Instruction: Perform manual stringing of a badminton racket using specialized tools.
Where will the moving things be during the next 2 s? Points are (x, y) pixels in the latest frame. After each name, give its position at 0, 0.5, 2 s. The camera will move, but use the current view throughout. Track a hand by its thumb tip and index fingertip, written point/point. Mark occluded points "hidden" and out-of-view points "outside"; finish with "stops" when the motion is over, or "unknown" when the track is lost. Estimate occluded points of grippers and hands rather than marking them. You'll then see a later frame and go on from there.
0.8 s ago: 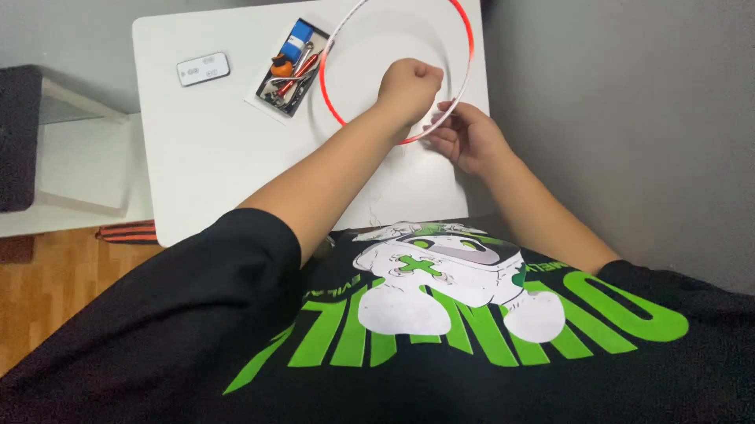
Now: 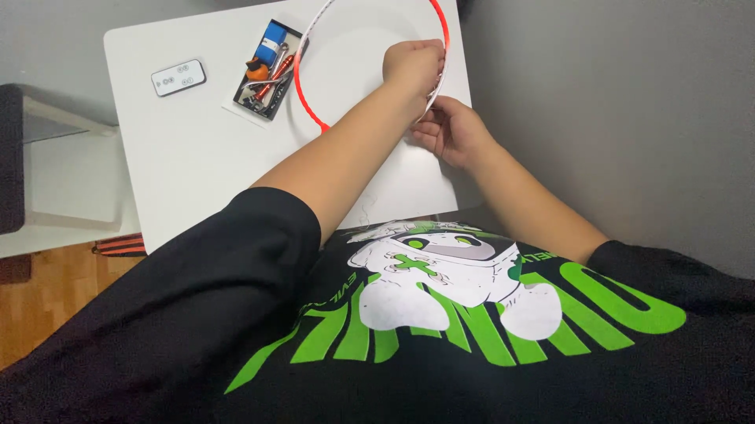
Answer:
right hand: (435, 97)/(422, 104) (452, 66)/(435, 68) (453, 46)/(443, 48)

